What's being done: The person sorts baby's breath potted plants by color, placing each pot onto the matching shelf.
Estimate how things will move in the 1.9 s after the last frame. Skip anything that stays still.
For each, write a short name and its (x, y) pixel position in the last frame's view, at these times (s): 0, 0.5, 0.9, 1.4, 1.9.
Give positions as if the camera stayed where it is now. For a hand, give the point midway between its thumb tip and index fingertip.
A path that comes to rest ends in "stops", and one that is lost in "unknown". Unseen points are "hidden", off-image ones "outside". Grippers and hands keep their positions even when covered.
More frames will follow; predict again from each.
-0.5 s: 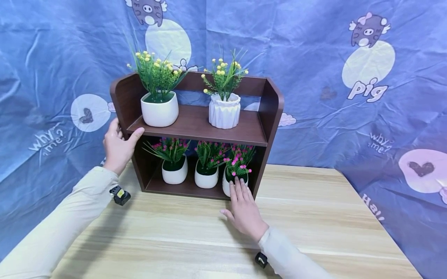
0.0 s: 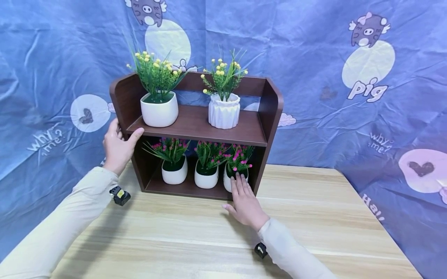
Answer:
left hand: (134, 121) (135, 120) (135, 120) (137, 125) (133, 142)

